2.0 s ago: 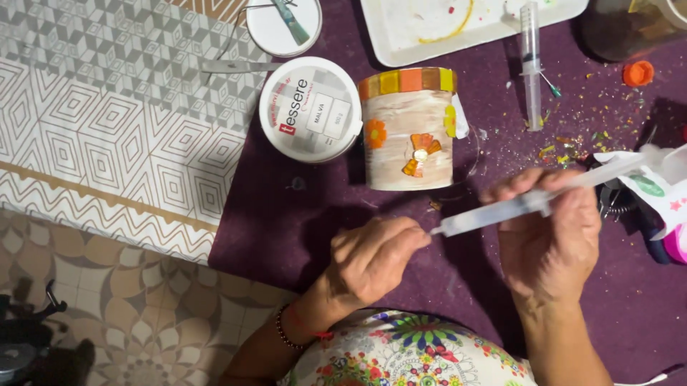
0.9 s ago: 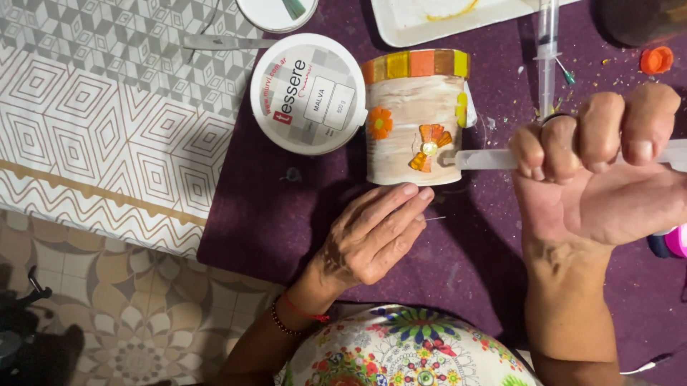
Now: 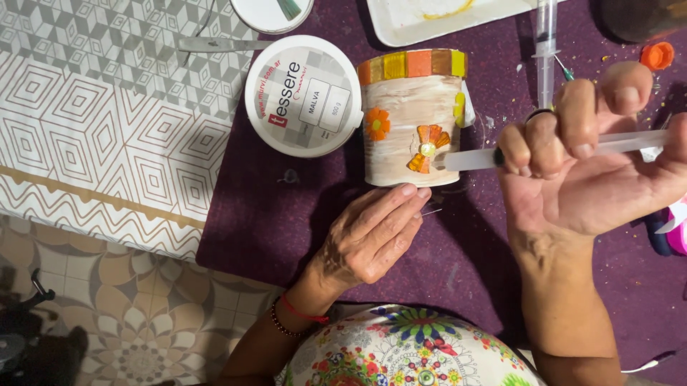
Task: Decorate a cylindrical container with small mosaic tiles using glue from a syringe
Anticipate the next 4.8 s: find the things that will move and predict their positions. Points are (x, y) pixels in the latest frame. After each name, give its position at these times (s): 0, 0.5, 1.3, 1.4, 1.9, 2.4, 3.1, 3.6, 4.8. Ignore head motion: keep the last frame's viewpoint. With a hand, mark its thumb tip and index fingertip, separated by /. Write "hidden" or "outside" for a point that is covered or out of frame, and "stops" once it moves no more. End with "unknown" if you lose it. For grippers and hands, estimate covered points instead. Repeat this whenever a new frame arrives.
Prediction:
syringe of white glue: (553, 152) (560, 151) (518, 100) (501, 98) (496, 98) (632, 61) (586, 149) (550, 104) (607, 170)
thin metal pin: (432, 212) (432, 209) (429, 212) (428, 212) (431, 213) (438, 215) (439, 212) (436, 214) (451, 222)
left hand: (418, 224)/(421, 214) (419, 224)/(422, 213) (420, 221)/(424, 209) (419, 222)/(424, 208) (419, 225)/(426, 210) (425, 228)/(424, 221) (424, 225)/(425, 218) (423, 227)/(426, 216) (438, 231)/(436, 229)
right hand: (682, 123)/(625, 116) outside/(636, 112) outside outside/(543, 22) outside outside outside/(637, 156) outside/(603, 98) (679, 141)/(602, 155)

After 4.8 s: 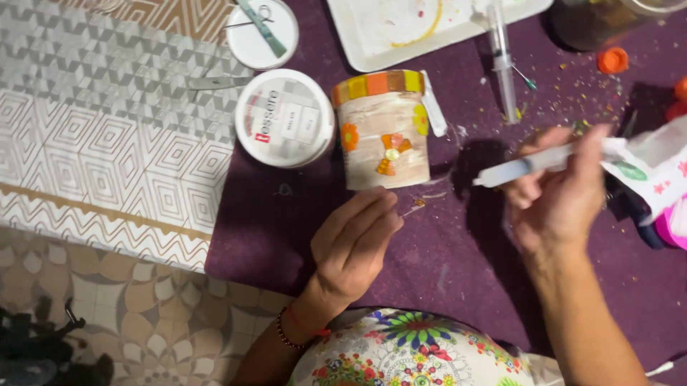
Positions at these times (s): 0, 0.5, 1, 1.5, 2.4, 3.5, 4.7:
syringe of white glue: (550, 160) (509, 184) (506, 183) (503, 185) (497, 188) (588, 40) (516, 46)
thin metal pin: (409, 212) (455, 209) (451, 209) (449, 209) (445, 214) hidden hidden
small amber mosaic tile: (419, 200) (419, 200) (419, 200) (419, 200) (419, 200) (419, 200) (427, 168)
left hand: (399, 221)/(397, 219) (445, 214)/(440, 214) (439, 215)/(438, 214) (436, 216)/(437, 215) (434, 218)/(437, 217) (423, 246)/(418, 243) (376, 190)/(358, 188)
right hand: (603, 129)/(543, 148) (561, 154)/(516, 160) (553, 153)/(511, 160) (549, 153)/(508, 162) (542, 153)/(502, 163) (570, 74)/(597, 60) (435, 170)/(433, 172)

